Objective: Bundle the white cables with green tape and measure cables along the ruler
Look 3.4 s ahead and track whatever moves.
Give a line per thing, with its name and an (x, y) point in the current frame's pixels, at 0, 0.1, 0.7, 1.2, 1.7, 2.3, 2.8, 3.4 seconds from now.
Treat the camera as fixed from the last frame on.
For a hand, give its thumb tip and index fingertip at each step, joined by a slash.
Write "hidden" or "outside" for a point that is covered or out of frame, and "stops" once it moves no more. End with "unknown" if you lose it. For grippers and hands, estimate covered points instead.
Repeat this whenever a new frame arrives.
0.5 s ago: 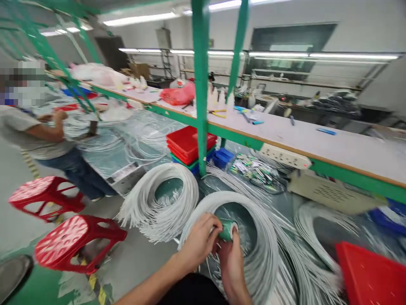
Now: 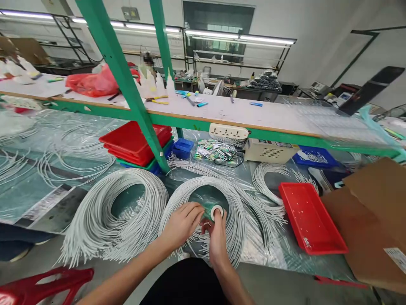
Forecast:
green tape roll: (213, 213) (215, 212) (218, 211) (213, 213) (212, 212) (198, 193) (201, 198) (205, 205)
left hand: (201, 213)/(205, 212) (204, 211)/(207, 212) (206, 210)/(210, 214) (211, 203)/(214, 207) (215, 201)/(214, 205) (197, 202)/(196, 199) unknown
right hand: (216, 208)/(214, 206) (218, 208)/(217, 206) (223, 205)/(214, 207) (217, 206)/(206, 209) (214, 214)/(217, 221) (239, 191)/(239, 201) (242, 185)/(241, 190) (240, 194)/(236, 184)

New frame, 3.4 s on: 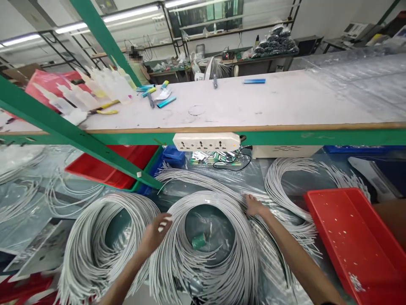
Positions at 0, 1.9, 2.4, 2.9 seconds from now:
long bundle of white cables: (247, 203) (218, 185) (219, 188) (221, 192)
left hand: (172, 219)/(173, 215) (194, 182)/(196, 178) unknown
right hand: (249, 211)/(243, 195) (203, 184)/(202, 180) unknown

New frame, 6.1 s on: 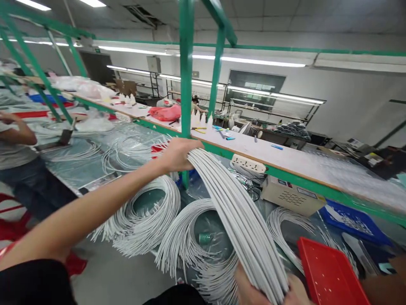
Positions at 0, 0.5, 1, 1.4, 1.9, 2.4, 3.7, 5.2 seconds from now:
green tape roll: (205, 239) (205, 239) (211, 229) (224, 228) (266, 245) (262, 245) (212, 223) (212, 223)
long bundle of white cables: (247, 233) (318, 267) outside (345, 299) (291, 286) (281, 282) (273, 269) (230, 232)
left hand: (199, 157)/(199, 154) (223, 199)/(223, 185) (213, 236)/(213, 226) (225, 234)/(228, 224) (261, 240)/(272, 232) (257, 237)/(264, 242) (211, 212)/(210, 220) (218, 210)/(219, 214)

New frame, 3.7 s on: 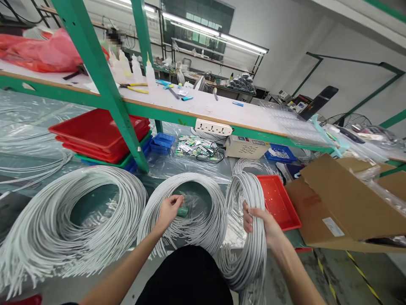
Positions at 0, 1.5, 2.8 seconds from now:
long bundle of white cables: (255, 227) (208, 207) hidden
left hand: (183, 196)/(184, 203) (192, 192)/(193, 195) (208, 197)/(215, 200)
right hand: (248, 210)/(245, 210) (199, 216)/(200, 216) unknown

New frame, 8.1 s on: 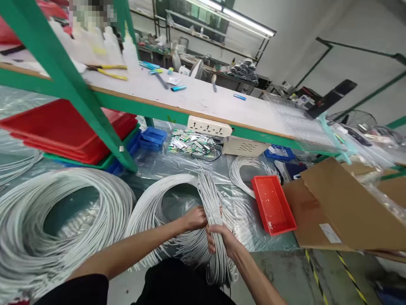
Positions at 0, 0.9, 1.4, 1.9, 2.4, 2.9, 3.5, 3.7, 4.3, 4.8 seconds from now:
green tape roll: hidden hidden (211, 216) (197, 216) (201, 221) (219, 220) (249, 217) (249, 222) (236, 235) hidden
long bundle of white cables: (216, 230) (213, 227) (201, 237) (194, 248) (194, 245) (197, 237) (193, 233) (195, 238) (213, 235) (228, 232)
left hand: (210, 219)/(212, 221) (195, 233)/(202, 224) (215, 199)/(215, 199) (209, 214)/(207, 211) (205, 225)/(202, 219) unknown
right hand: (209, 228)/(209, 232) (206, 231)/(206, 230) (193, 236)/(194, 237) (187, 235)/(190, 239) (188, 234)/(189, 235) (189, 231)/(192, 238) (189, 230)/(190, 229) (189, 231)/(192, 230) unknown

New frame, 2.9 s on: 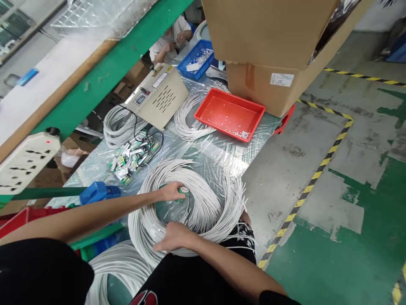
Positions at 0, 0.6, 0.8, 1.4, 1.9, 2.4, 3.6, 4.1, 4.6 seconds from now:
green tape roll: (186, 200) (182, 185) (174, 198) (160, 232) hidden hidden hidden (182, 195) (176, 200)
long bundle of white cables: (171, 241) (166, 243) (168, 245) (170, 234) (172, 223) (173, 230) hidden hidden (173, 222)

